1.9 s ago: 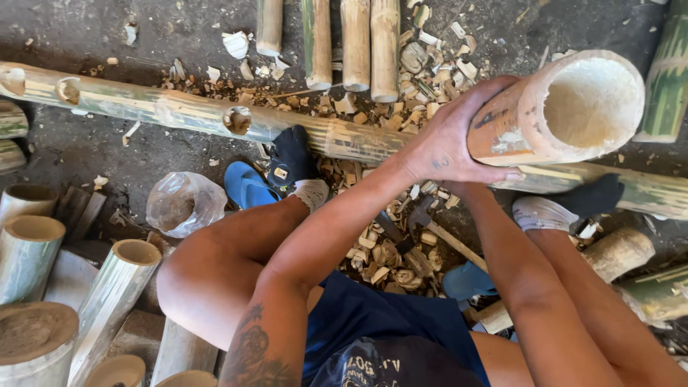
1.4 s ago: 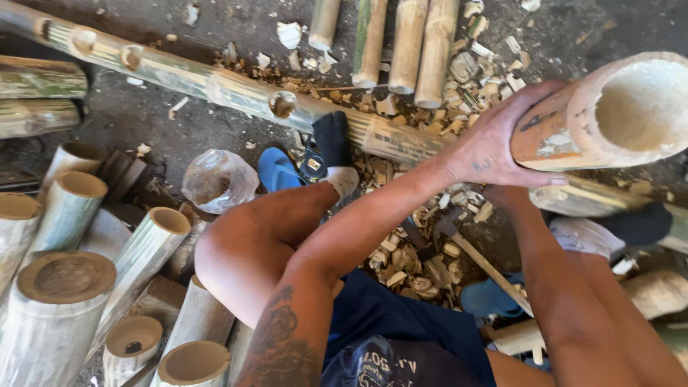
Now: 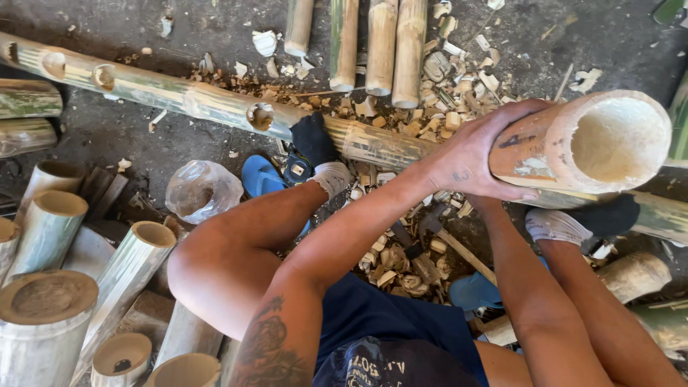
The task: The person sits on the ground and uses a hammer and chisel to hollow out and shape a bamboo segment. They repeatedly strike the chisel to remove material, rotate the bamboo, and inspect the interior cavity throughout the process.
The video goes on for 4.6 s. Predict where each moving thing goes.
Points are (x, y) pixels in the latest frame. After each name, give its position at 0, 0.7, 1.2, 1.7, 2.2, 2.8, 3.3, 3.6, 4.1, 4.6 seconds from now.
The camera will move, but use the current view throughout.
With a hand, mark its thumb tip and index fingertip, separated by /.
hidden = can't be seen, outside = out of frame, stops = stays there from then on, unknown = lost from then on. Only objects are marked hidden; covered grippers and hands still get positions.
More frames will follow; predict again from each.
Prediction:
short orange-tinted bamboo segment: (557, 148) (560, 152) (543, 136) (554, 142) (566, 164) (567, 172) (572, 160) (578, 129) (571, 78) (568, 41)
yellow pencil: hidden hidden (462, 202) (449, 204) (431, 201) hidden hidden hidden hidden hidden
left hand: (527, 198)/(540, 102) (517, 199)/(524, 111) (525, 192)/(524, 96) (525, 189)/(528, 101) (518, 202)/(528, 115) (512, 207)/(525, 123) (521, 201)/(529, 115) (524, 189)/(528, 93) (538, 161)/(532, 64) (539, 128)/(520, 41)
right hand: (452, 165)/(459, 146) (455, 179)/(458, 161) (457, 193)/(469, 179) (444, 203)/(447, 198) (429, 199)/(436, 190) (443, 205)/(445, 211) (480, 192)/(482, 177) (485, 179)/(486, 168) (483, 126)/(486, 117) (462, 127)/(461, 118)

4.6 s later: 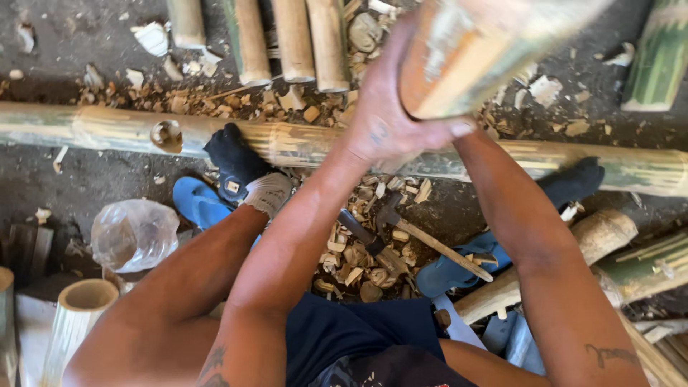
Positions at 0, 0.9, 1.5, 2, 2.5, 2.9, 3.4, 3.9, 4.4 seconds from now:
short orange-tinted bamboo segment: (473, 48) (426, 60) (414, 35) stops
yellow pencil: hidden (433, 189) (351, 236) stops
claw hammer with wooden handle: (430, 241) (430, 241) (430, 241) (448, 258) (479, 227) (476, 214) (469, 210) (464, 209) (463, 216)
chisel with wooden handle: (374, 245) (374, 245) (374, 245) (379, 241) (393, 239) (407, 160) (354, 122) (348, 125) (372, 129)
left hand: (470, 130)/(435, 11) (423, 119)/(395, 81) (401, 56)/(389, 45) (389, 256)/(398, 252) (399, 248)/(414, 243) (412, 181)/(406, 142) (368, 109)/(345, 85) (361, 114)/(346, 98) (396, 117)/(394, 110)
right hand: (404, 98)/(402, 87) (423, 179)/(424, 193) (367, 222)/(363, 205) (422, 239)/(425, 225) (471, 183)/(480, 169) (473, 169)/(483, 166) (455, 174)/(470, 171) (453, 176)/(467, 175) (449, 168)/(456, 170)

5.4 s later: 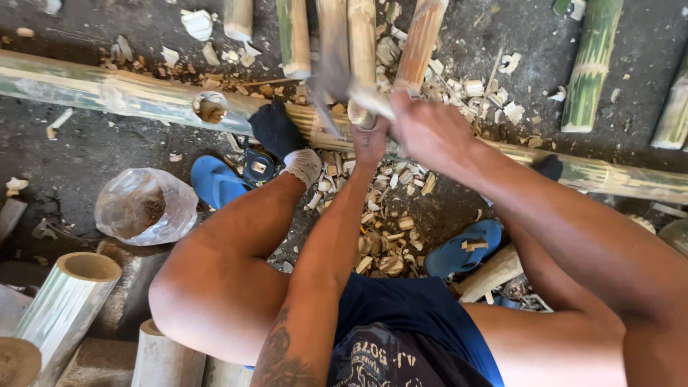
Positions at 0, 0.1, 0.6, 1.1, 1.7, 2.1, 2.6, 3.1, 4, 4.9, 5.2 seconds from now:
claw hammer with wooden handle: (392, 112) (394, 120) (389, 129) (391, 128) (391, 125) (461, 163) (453, 197) (533, 206) (640, 231) (599, 206) (485, 202)
chisel with wooden handle: (365, 123) (364, 127) (367, 135) (368, 137) (366, 133) (374, 119) (451, 97) (450, 118) (469, 148) (458, 147) (460, 149)
left hand: (385, 117)/(380, 106) (385, 115)/(378, 104) (374, 119)/(373, 107) (386, 120)/(377, 111) (382, 118)/(376, 107) (376, 101)/(382, 104) (468, 109)/(460, 88) (476, 130)/(473, 100) (468, 173)/(490, 139) (458, 171)/(471, 145) (462, 170)/(474, 148)
right hand: (395, 113)/(395, 98) (409, 124)/(403, 104) (410, 138)/(398, 128) (394, 125)/(396, 115) (407, 132)/(402, 118) (449, 153)/(452, 158) (440, 188)/(440, 195) (513, 196)/(511, 204) (579, 208)/(578, 202) (579, 202)/(581, 198) (481, 199)/(483, 195)

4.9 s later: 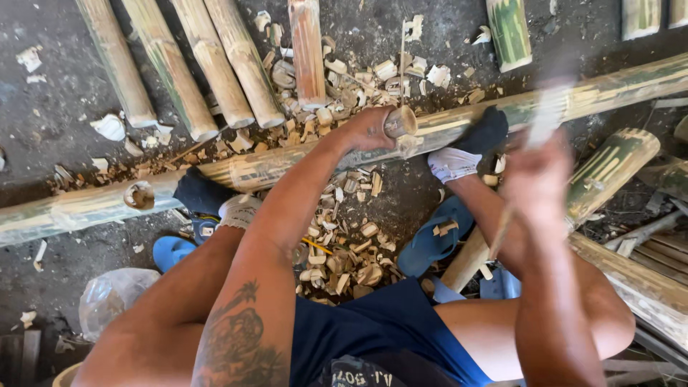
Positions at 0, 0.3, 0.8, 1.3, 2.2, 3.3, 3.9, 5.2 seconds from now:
claw hammer with wooden handle: (534, 151) (426, 179) (424, 185) (410, 185) (408, 180) (292, 143) (273, 140) (406, 182)
chisel with wooden handle: (389, 126) (392, 127) (387, 133) (314, 95) (301, 122) (291, 137) (293, 131) (346, 73)
left hand: (395, 151)/(402, 118) (399, 149)/(406, 120) (396, 153)/(394, 117) (326, 94)/(309, 73) (317, 117)/(310, 107) (309, 127)/(303, 116) (313, 125)/(302, 114) (364, 72)/(354, 61)
right hand: (519, 149)/(521, 143) (429, 173)/(431, 166) (415, 183)/(414, 178) (401, 185)/(404, 180) (399, 175)/(402, 167) (308, 151)/(303, 130) (300, 160)/(290, 124) (394, 173)/(402, 181)

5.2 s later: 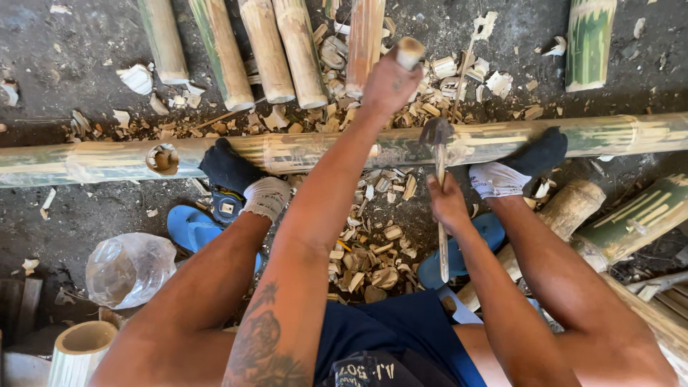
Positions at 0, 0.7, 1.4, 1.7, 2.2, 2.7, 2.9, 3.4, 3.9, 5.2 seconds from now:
claw hammer with wooden handle: (441, 188) (477, 182) (523, 173) (612, 172) (687, 191) outside (480, 176) (464, 178) (441, 192) (388, 136)
chisel with wooden handle: (401, 67) (406, 93) (454, 119) (458, 118) (458, 119) (454, 120) (449, 122) (441, 125) (330, 81) hidden
left hand: (421, 69)/(411, 54) (432, 96)/(415, 67) (454, 142)/(465, 105) (458, 144)/(470, 109) (456, 143)/(465, 103) (453, 146)/(464, 108) (452, 149)/(464, 114) (443, 149)/(455, 123) (329, 69)/(303, 39) (354, 124)/(335, 114)
right hand: (430, 177)/(436, 186) (466, 171)/(469, 178) (518, 179)/(520, 176) (542, 160)/(544, 160) (621, 158)/(632, 148) (642, 152)/(654, 139) (479, 174)/(483, 167) (458, 178)/(465, 168) (435, 189)/(435, 185) (407, 167)/(404, 144)

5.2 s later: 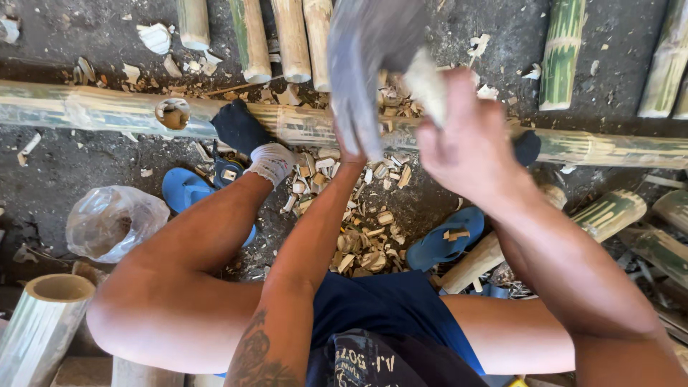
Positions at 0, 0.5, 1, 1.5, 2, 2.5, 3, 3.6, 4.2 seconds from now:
claw hammer with wooden handle: (430, 91) (385, 70) (429, 40) (368, 10) (432, 147) (445, 182) (446, 177) (441, 176) (597, 162)
chisel with wooden handle: hidden hidden (350, 114) (356, 115) (356, 117) (436, 95) (429, 66) (436, 86) (459, 111)
left hand: (372, 107)/(355, 95) (371, 109)/(352, 95) (370, 111)/(355, 94) (370, 108)/(361, 102) (368, 106)/(361, 100) (455, 119)/(454, 80) (459, 59)/(442, 29) (457, 92)/(448, 58) (465, 137)/(476, 94)
right hand: (441, 121)/(443, 98) (397, 99)/(394, 80) (392, 92)/(390, 72) (398, 71)/(397, 42) (429, 154)/(434, 140) (436, 177)/(439, 174) (434, 175)/(438, 173) (430, 178)/(435, 173) (517, 162)/(524, 150)

